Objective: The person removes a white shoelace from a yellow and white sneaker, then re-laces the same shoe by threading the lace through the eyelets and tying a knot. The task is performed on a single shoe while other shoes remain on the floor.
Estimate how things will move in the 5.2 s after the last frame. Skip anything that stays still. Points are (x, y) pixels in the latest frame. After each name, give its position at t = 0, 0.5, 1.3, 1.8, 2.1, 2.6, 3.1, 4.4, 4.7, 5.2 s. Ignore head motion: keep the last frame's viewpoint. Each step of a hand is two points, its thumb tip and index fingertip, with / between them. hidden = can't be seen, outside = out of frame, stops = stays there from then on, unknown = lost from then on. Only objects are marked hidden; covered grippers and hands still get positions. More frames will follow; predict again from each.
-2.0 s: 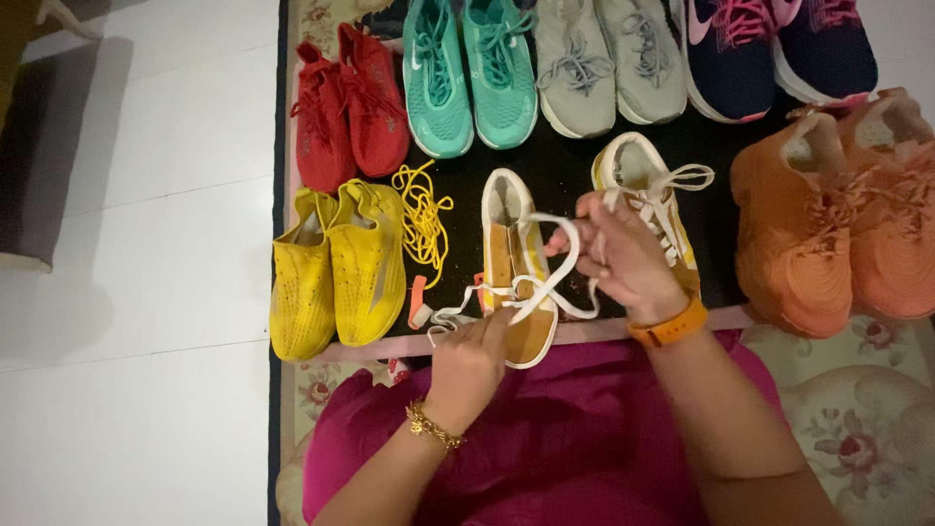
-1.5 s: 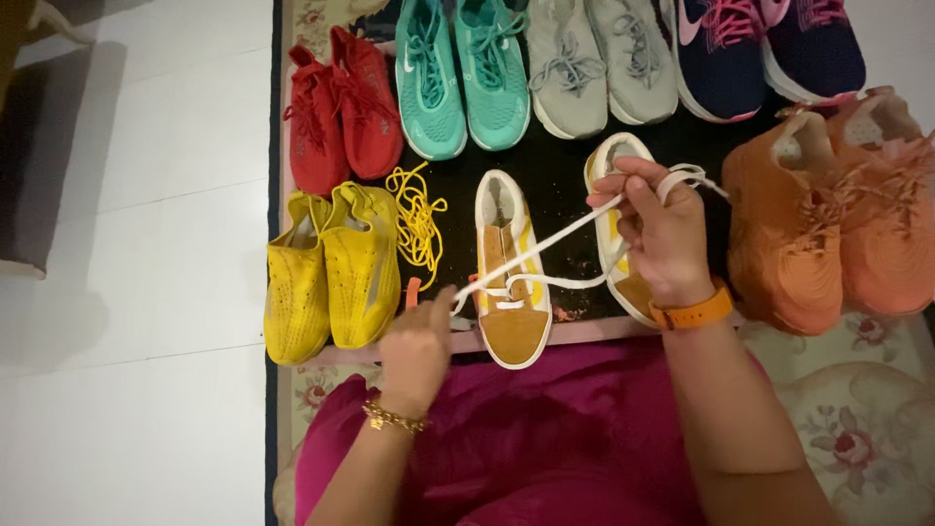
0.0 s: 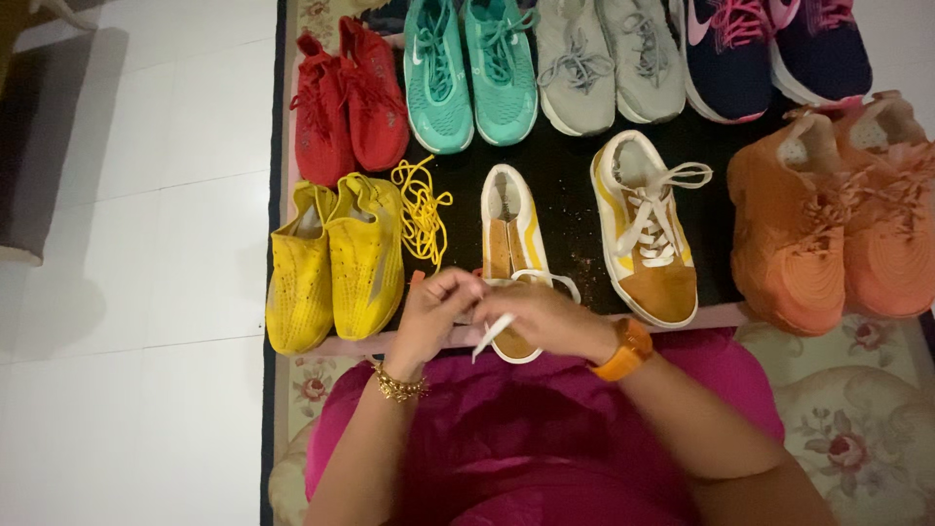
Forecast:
white shoelace: (511, 297) (497, 286) (493, 295) (504, 299) (512, 302) (506, 301) (513, 285) (464, 213) (478, 257) (530, 225)
left hand: (471, 282)/(478, 287) (448, 260)/(449, 260) (485, 292)/(490, 271) (504, 304)/(509, 285) (502, 302)/(508, 290) (499, 298)/(480, 259) (503, 273)/(463, 206) (353, 200)/(356, 184) (425, 232)/(407, 194) (499, 294)/(497, 268)
right hand: (506, 310)/(483, 311) (532, 257)/(520, 239) (503, 292)/(499, 290) (505, 300)/(509, 296) (506, 302)/(512, 288) (507, 296)/(503, 285) (492, 262)/(491, 261) unknown

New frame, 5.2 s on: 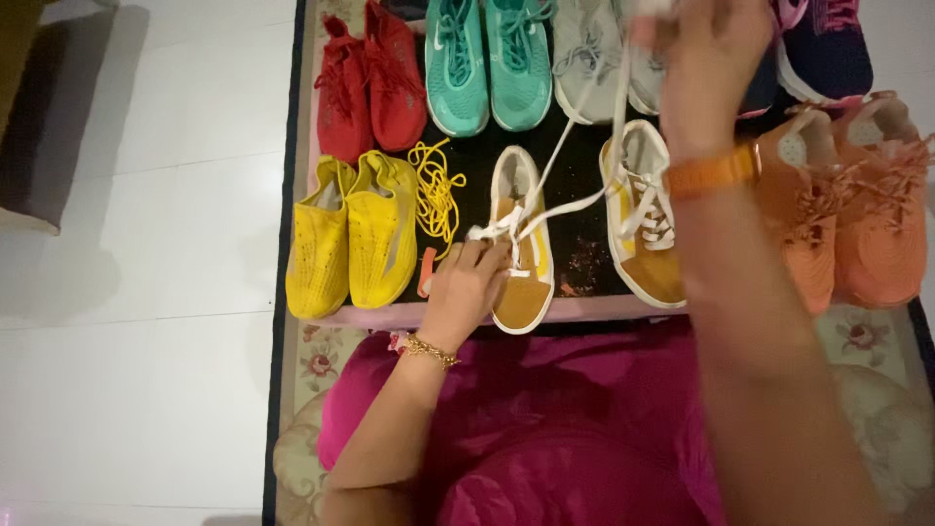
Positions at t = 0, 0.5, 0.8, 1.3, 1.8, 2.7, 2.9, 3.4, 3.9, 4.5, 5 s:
white shoelace: (538, 209) (524, 214) (525, 216) (525, 217) (528, 221) (519, 230) (518, 232) (515, 230) (515, 231) (515, 228) (525, 236)
left hand: (503, 278)/(503, 252) (517, 288)/(511, 260) (519, 290)/(514, 254) (520, 289)/(514, 259) (520, 289)/(507, 249) (515, 290)/(505, 231) (517, 292)/(495, 226) (518, 288)/(488, 233) (517, 290)/(504, 251) (533, 286)/(507, 222) (519, 259)/(496, 198)
right hand: (656, 10)/(644, 10) (532, 262)/(535, 252) (536, 283)/(531, 270) (535, 278)/(534, 269) (518, 284)/(522, 269) (517, 230)/(530, 223) (522, 231)/(534, 196) (516, 219)/(526, 208) (521, 126)/(499, 110) (514, 186)/(500, 176) (502, 237)/(494, 213)

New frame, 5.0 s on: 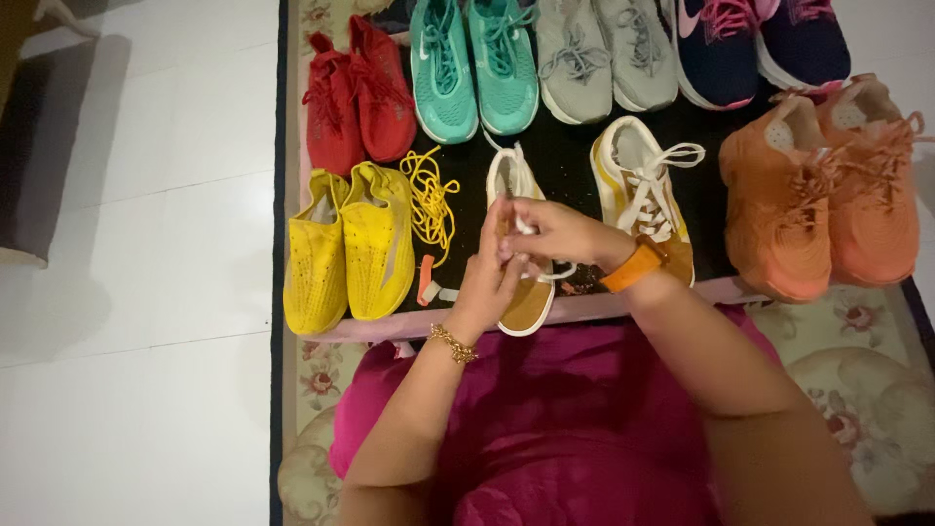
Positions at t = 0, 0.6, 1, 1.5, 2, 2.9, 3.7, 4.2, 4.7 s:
white shoelace: (526, 234) (467, 236) (457, 249) (547, 154) (554, 201) (503, 260) (515, 271) (490, 239) (460, 120)
left hand: (521, 258)/(495, 198) (334, 249)/(313, 204) (487, 276)/(484, 227) (553, 257)/(559, 266) (523, 286)/(516, 252) (266, 225)/(283, 216) (315, 252)/(317, 239) (239, 73)/(254, 48) outside
right hand: (503, 236)/(493, 213) (507, 147)/(487, 153) (438, 200)/(395, 185) outside unknown

